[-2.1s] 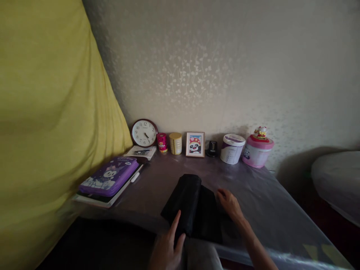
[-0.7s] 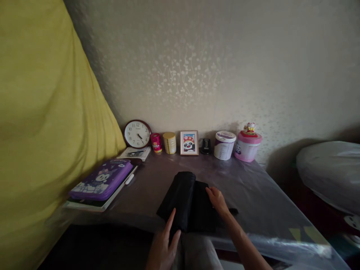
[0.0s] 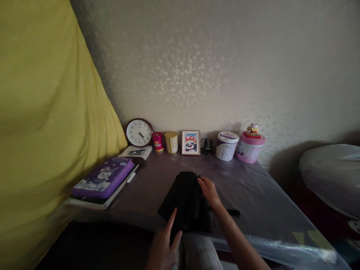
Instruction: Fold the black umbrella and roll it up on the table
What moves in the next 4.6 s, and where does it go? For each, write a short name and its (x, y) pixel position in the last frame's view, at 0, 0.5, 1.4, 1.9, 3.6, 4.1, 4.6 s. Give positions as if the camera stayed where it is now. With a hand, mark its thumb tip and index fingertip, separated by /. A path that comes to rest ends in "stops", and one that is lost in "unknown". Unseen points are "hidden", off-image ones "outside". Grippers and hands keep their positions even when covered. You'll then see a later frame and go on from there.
right hand: (199, 179)/(197, 179) (192, 181)/(190, 178) (190, 194)/(185, 189) (191, 187)/(185, 183) (205, 186)/(204, 191) (194, 180)/(193, 182) (190, 191)/(188, 184)

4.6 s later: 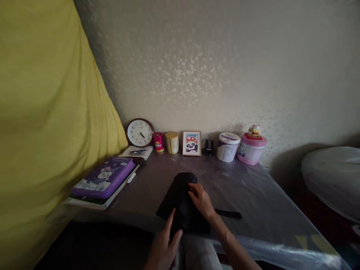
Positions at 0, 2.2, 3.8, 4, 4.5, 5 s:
black folding umbrella: (183, 202) (183, 203) (178, 204) (177, 204) (176, 202) (176, 201)
right hand: (191, 192)/(188, 185) (212, 195)/(208, 193) (185, 184)/(186, 179) (185, 183)/(185, 179) (183, 193)/(178, 185) (185, 196)/(179, 196)

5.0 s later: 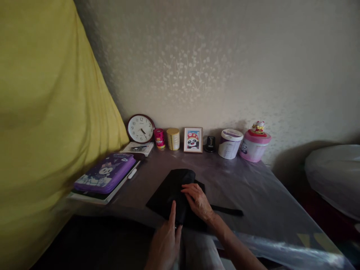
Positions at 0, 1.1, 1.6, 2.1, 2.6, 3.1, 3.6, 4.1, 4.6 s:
right hand: (186, 193)/(180, 193) (208, 189)/(205, 186) (208, 191)/(206, 188) (206, 197)/(205, 192) (204, 196)/(206, 197) (203, 193)/(203, 193) (201, 193)/(203, 188) (208, 201)/(205, 196) (209, 201)/(207, 199)

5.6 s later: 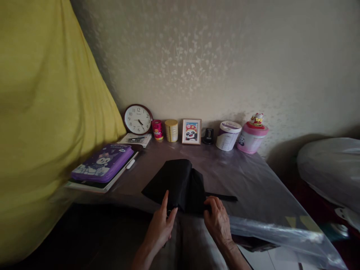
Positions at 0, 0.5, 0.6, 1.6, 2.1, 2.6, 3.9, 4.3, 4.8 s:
left hand: (175, 206)/(167, 191) (175, 206)/(167, 191) (176, 206)/(167, 192) (174, 203)/(168, 196) (175, 201)/(169, 195) (177, 206)/(173, 192) stops
right hand: (210, 211)/(205, 205) (202, 200)/(201, 198) (197, 196)/(196, 194) (192, 184)/(188, 182) (183, 194)/(178, 187) (183, 197)/(174, 189) (202, 194)/(198, 189) (195, 189)/(191, 183) (202, 210)/(195, 208)

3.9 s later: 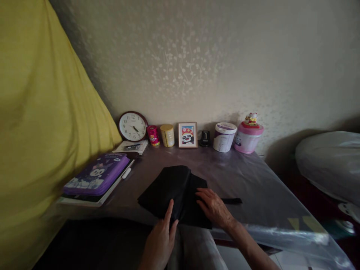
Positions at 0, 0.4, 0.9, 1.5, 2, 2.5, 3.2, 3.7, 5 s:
left hand: (174, 220)/(171, 201) (175, 222)/(171, 201) (175, 222)/(172, 202) (175, 221)/(172, 202) (174, 221)/(171, 201) (175, 221)/(171, 201) (172, 220)/(161, 199) (173, 226)/(169, 202) (170, 220)/(162, 201)
right hand: (201, 200)/(197, 195) (194, 195)/(189, 190) (201, 218)/(193, 216) (215, 210)/(205, 206) (212, 207)/(205, 207) (196, 191)/(189, 191) (171, 188)/(167, 187) (173, 186)/(168, 184) (196, 184)/(194, 180)

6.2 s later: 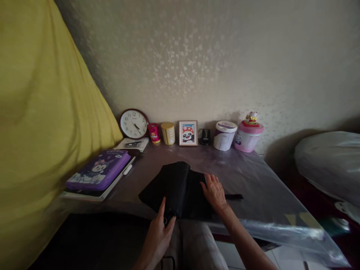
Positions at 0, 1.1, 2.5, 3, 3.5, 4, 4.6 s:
right hand: (203, 182)/(203, 174) (204, 181)/(205, 180) (180, 176)/(183, 168) (177, 176)/(181, 167) (176, 177)/(180, 167) (172, 179)/(173, 171) (182, 176)/(178, 172)

